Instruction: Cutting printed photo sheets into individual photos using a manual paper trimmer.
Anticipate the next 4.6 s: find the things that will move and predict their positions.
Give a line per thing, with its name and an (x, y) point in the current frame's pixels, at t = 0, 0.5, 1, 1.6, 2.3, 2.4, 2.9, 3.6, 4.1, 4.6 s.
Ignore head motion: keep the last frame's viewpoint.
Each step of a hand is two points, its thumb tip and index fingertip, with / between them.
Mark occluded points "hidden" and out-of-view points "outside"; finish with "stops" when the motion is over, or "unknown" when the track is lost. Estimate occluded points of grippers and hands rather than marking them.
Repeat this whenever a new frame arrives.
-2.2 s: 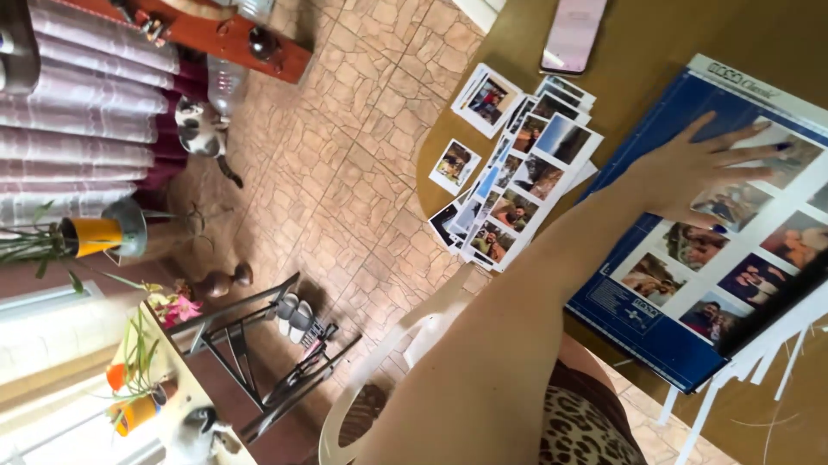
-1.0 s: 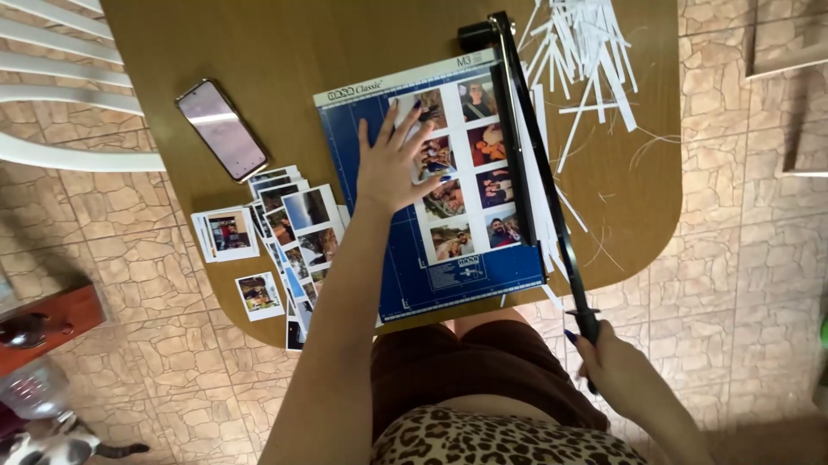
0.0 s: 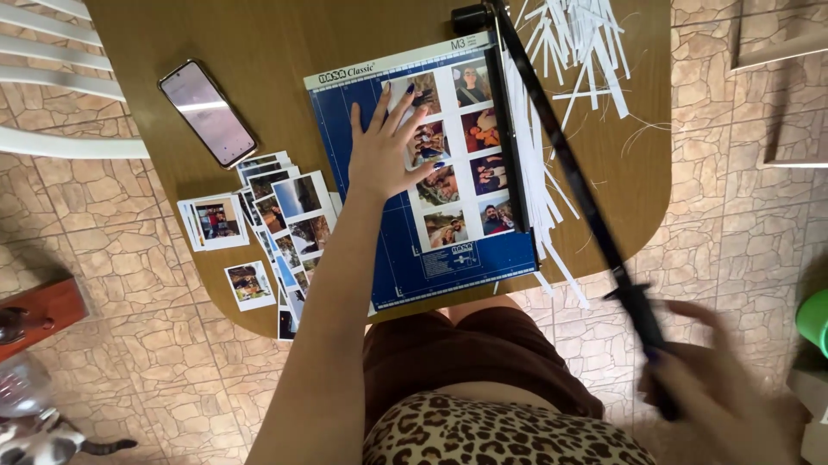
printed sheet of eight photos: (457, 155) (426, 195) (461, 199) (478, 160) (474, 153) stops
left hand: (438, 163)/(428, 107) (443, 199)/(466, 178) (469, 235)/(442, 174) (453, 171)/(443, 113) (445, 158)/(435, 105) stops
right hand: (644, 354)/(646, 313) (672, 338)/(665, 294) (687, 320)/(663, 285) (570, 140)/(579, 124) (515, 86)/(519, 82) (516, 86)/(518, 83) (514, 86)/(515, 83) (514, 86)/(515, 84) (514, 85)/(515, 84) (524, 117)/(526, 123)

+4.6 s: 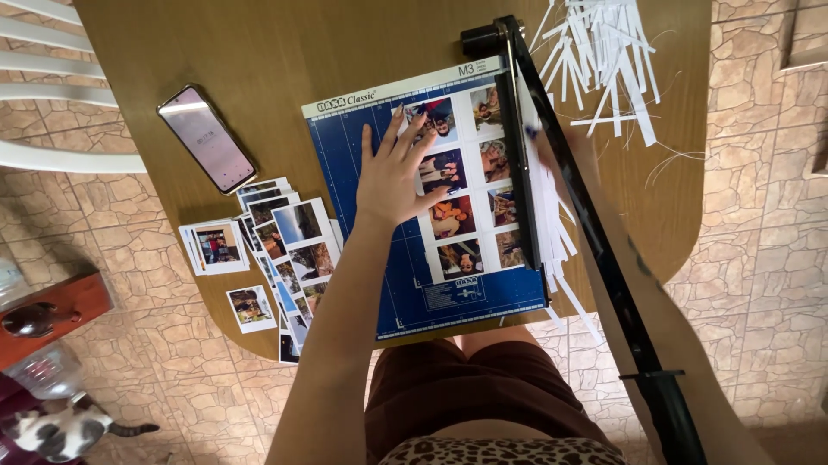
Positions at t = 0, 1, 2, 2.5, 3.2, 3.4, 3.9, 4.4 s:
right hand: (537, 143)/(539, 149) (543, 236)/(538, 235) stops

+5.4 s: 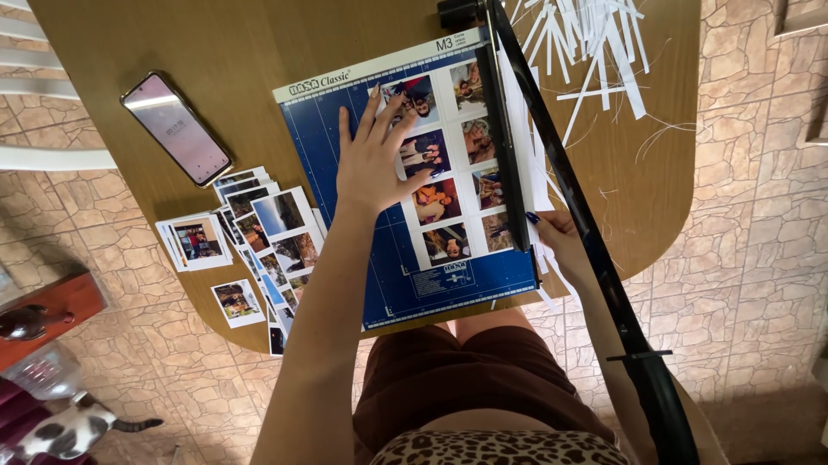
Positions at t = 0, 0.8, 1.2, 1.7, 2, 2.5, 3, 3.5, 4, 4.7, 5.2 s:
printed sheet of eight photos: (463, 163) (463, 165) (465, 164) (465, 162) (465, 162) (466, 165) (467, 165) (461, 162) (462, 166) (506, 171) (516, 162)
black paper trimmer blade arm: (590, 232) (590, 232) (590, 232) (590, 232) (590, 232) (581, 233) (540, 200) (522, 158) (581, 232) stops
left hand: (435, 167)/(419, 112) (435, 169)/(419, 114) (433, 169)/(417, 114) (432, 169)/(418, 115) (432, 170)/(417, 114) (433, 170)/(418, 113) (434, 171)/(419, 115) (438, 168)/(418, 111) (434, 172)/(419, 116) (471, 172)/(477, 113) (468, 169)/(461, 108)
right hand: (532, 216)/(527, 214) (543, 222)/(539, 213) (544, 226)/(544, 217) (538, 232)/(537, 226) (543, 236)/(541, 229) (639, 407)/(632, 406) (565, 354)/(569, 368) (541, 321)/(553, 323) (648, 412)/(615, 401) (571, 160)/(572, 146) (568, 142)/(569, 143)

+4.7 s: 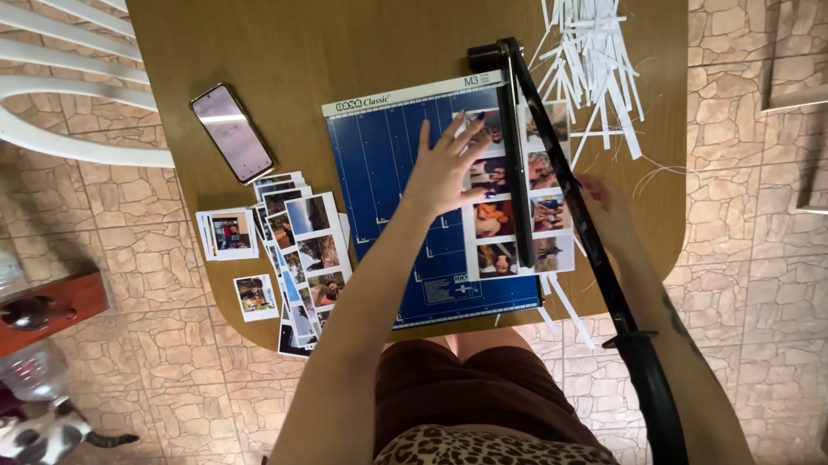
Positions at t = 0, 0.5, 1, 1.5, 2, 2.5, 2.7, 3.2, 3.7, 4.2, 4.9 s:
left hand: (485, 191)/(495, 139) (483, 187)/(481, 133) stops
right hand: (576, 186)/(576, 176) (573, 175)/(574, 176) (575, 178)/(576, 174) (575, 178)/(574, 175) (574, 177)/(573, 176) (574, 176)/(573, 176) (575, 177)/(574, 176) (577, 176)/(576, 175) (577, 176)/(576, 175) (598, 201)/(603, 195) (642, 402)/(660, 409)

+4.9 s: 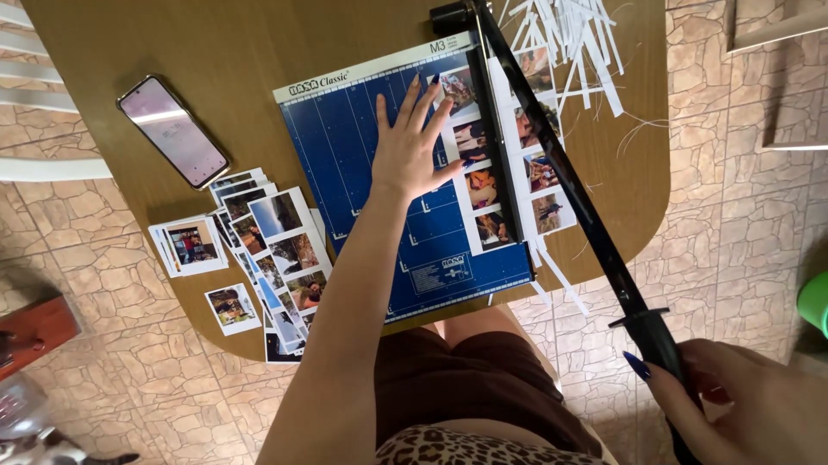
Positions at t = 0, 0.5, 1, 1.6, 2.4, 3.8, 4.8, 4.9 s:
black paper trimmer blade arm: (585, 211) (583, 210) (543, 200) (516, 164) (590, 213) (580, 218) stops
right hand: (654, 373)/(673, 376) (641, 372)/(672, 383) (576, 343)/(589, 364) (543, 309)/(551, 318) (678, 379)/(651, 390) (501, 85)/(501, 89) (499, 88)/(501, 98) (500, 87)/(502, 97)

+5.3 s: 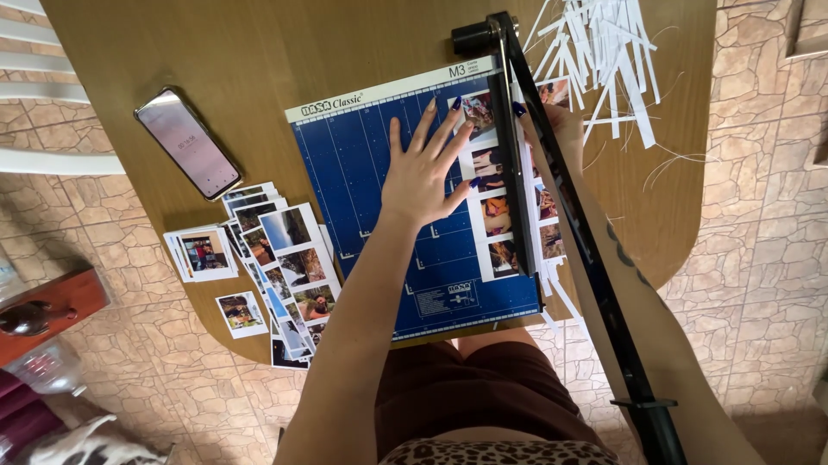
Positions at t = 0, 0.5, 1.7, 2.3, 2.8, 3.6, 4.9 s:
black paper trimmer blade arm: (593, 262) (593, 262) (593, 262) (593, 262) (593, 262) (593, 262) (540, 203)
right hand: (519, 109)/(521, 119) (519, 110)/(522, 122) (517, 107)/(521, 119) (516, 107)/(521, 121) (516, 109)/(520, 124) (517, 120)/(521, 122) (557, 369)/(562, 382)

